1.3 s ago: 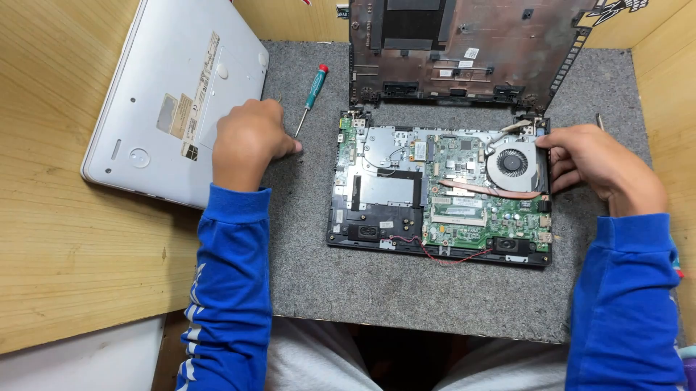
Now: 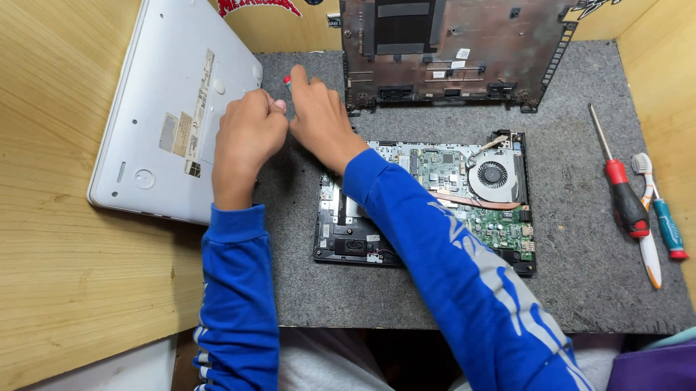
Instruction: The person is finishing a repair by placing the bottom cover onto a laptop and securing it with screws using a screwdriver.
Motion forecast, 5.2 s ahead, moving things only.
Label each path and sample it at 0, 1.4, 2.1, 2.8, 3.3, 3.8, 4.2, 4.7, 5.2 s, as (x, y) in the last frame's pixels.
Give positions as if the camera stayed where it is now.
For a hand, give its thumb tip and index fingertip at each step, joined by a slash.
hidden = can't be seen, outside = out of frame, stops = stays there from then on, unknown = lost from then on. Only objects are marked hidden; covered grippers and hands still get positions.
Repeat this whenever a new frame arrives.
small teal screwdriver with red cap: (288, 85) (523, 126) (577, 107) (545, 117) (537, 119) (535, 124) (531, 120) (544, 125) (521, 118)
left hand: (274, 100)/(272, 119) (442, 130)/(450, 146) (474, 165)/(477, 159) (485, 198)/(492, 179) (485, 198)/(492, 178) (484, 174)/(489, 163) (499, 154)/(498, 151) (524, 145)/(521, 140) (514, 142)/(511, 132)
right hand: (302, 113)/(298, 91) (506, 126)/(527, 117) (555, 106)/(583, 95) (526, 119)/(542, 107) (521, 123)/(537, 110) (507, 128)/(536, 131) (502, 128)/(531, 129) (525, 119)/(562, 130) (525, 118)/(522, 96)

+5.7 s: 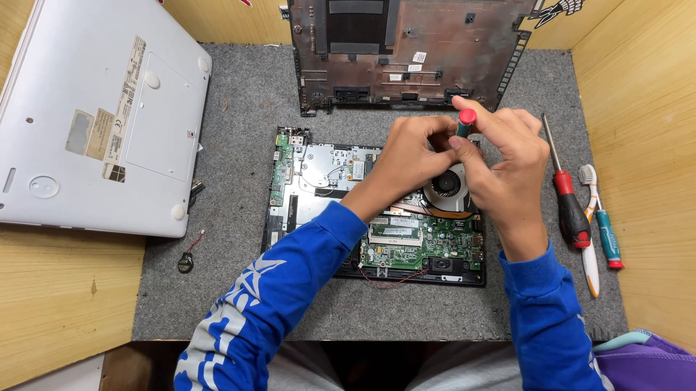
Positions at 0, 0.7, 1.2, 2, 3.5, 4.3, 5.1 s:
small teal screwdriver with red cap: (463, 129) (470, 124) (462, 129) (501, 125) (490, 129) (500, 122) (509, 128)
left hand: (466, 142)/(461, 142) (480, 143)/(452, 142) (465, 142)/(454, 144) (487, 150)/(483, 125) (475, 149)/(473, 154) (416, 110)/(443, 104) (256, 164)/(251, 166)
right hand: (454, 133)/(460, 99) (474, 116)/(467, 103) (450, 130)/(458, 114) (484, 124)/(502, 103) (471, 135)/(479, 116) (475, 120)/(500, 124) (528, 111)/(523, 116)

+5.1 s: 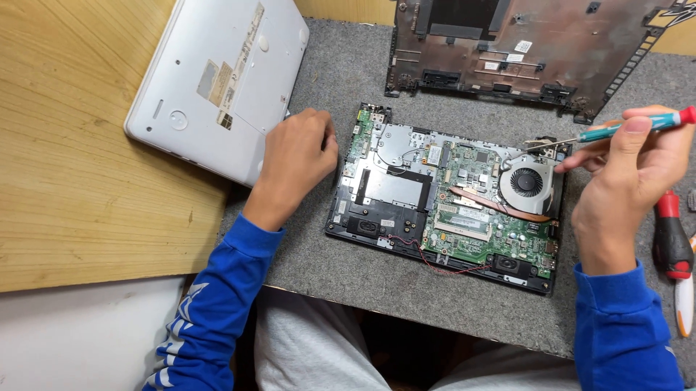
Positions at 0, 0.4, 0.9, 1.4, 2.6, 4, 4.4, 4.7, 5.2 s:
small teal screwdriver with red cap: (611, 133) (577, 134) (590, 129) (628, 128) (597, 174) (576, 159) (628, 140) (680, 158) (616, 155)
open black laptop with exposed motherboard: (452, 197) (452, 197) (452, 197) (451, 195) (449, 194) (435, 199) (444, 197) stops
left hand: (328, 136)/(324, 137) (386, 110)/(386, 114) (411, 157)/(410, 154) (460, 208)/(463, 202) (455, 209)/(463, 198) (203, 355)/(303, 341) (415, 113)/(413, 126) (415, 129)/(427, 133) (433, 153)/(439, 164)
right hand: (642, 115)/(632, 121) (611, 116)/(595, 121) (624, 109)/(606, 113) (612, 128)/(609, 144) (550, 192)/(562, 164) (551, 155)/(554, 152) (610, 132)/(610, 136) outside (590, 151)/(642, 151)

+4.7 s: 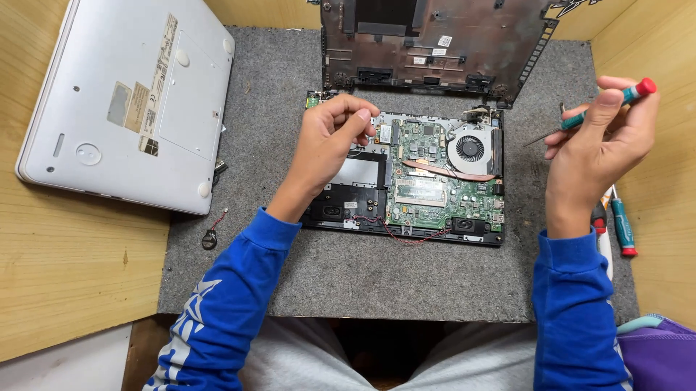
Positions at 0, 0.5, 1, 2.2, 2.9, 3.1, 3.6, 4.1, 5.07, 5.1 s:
small teal screwdriver with red cap: (585, 116) (540, 116) (552, 128) (532, 145) (530, 146) (531, 146) (531, 146) (529, 148) (522, 135) (522, 136)
left hand: (367, 113)/(377, 116) (386, 134)/(392, 145) (359, 132)/(350, 135) (372, 220)/(374, 218) (374, 216)/(373, 212) (373, 214)/(373, 212) (372, 216)/(373, 213) (374, 214)/(371, 217) (387, 210)/(381, 216) (387, 211)/(382, 217)
right hand: (620, 86)/(600, 87) (518, 116)/(558, 110) (537, 129)/(575, 102) (510, 142)/(530, 122) (509, 142)/(531, 123) (509, 143)/(530, 123) (509, 144)/(529, 123) (509, 144)/(527, 123) (508, 147)/(521, 116) (508, 146)/(521, 116)

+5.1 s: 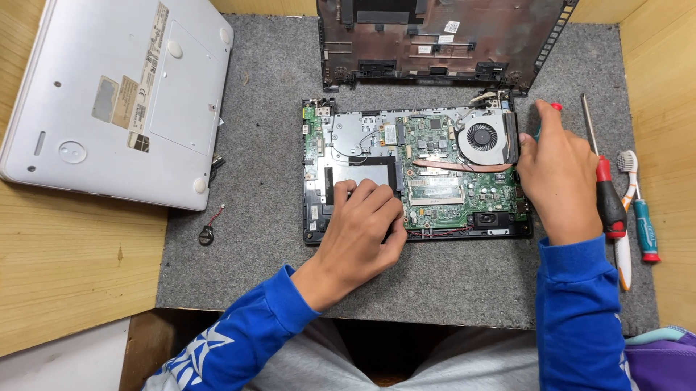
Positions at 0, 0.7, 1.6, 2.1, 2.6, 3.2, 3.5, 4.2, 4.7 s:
small teal screwdriver with red cap: (543, 128) (552, 114) (563, 160) stops
white and orange toothbrush: (624, 215) (624, 215) (658, 220) (644, 241) (482, 227) (455, 243) (454, 240) (481, 245) (569, 268)
left hand: (398, 216)/(392, 223) (416, 241)/(408, 229) (340, 116)/(328, 86) (333, 113)/(318, 89) (314, 114)/(324, 93) (278, 105)/(298, 102) (300, 109)/(308, 99) (236, 107)/(254, 94) (247, 126)/(257, 126)
right hand: (526, 140)/(540, 106) (528, 139)/(540, 109) (660, 271)/(654, 240) (628, 251)/(645, 248) (482, 247)/(493, 246) (460, 267)/(468, 266) (460, 263)/(465, 264) (486, 263)/(492, 255) (555, 280)/(576, 267)

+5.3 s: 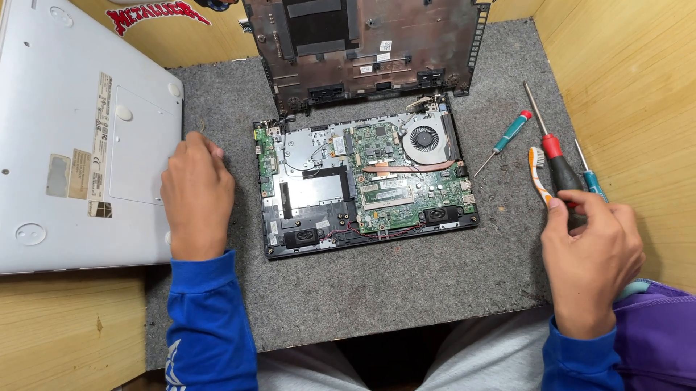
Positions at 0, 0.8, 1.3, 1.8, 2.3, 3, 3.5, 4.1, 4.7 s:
large red and black screwdriver: (551, 148) (606, 120) (500, 113) (482, 102) (510, 101) (437, 129) (420, 138) (418, 138) (405, 151)
left hand: (211, 154)/(210, 158) (236, 123)/(230, 138) (348, 121)/(350, 129) (349, 132)/(356, 149) (352, 134)/(355, 159) (331, 125)/(341, 137) (321, 124)/(333, 137) (319, 125)/(330, 135) (316, 125)/(326, 137)
right hand: (558, 204)/(565, 195) (609, 166)/(629, 150) (590, 58)/(521, 62) (507, 86)/(498, 83) (537, 84)/(530, 85) (442, 128)/(457, 119) (422, 139)/(441, 129) (426, 138)/(445, 127) (410, 152)/(426, 147)

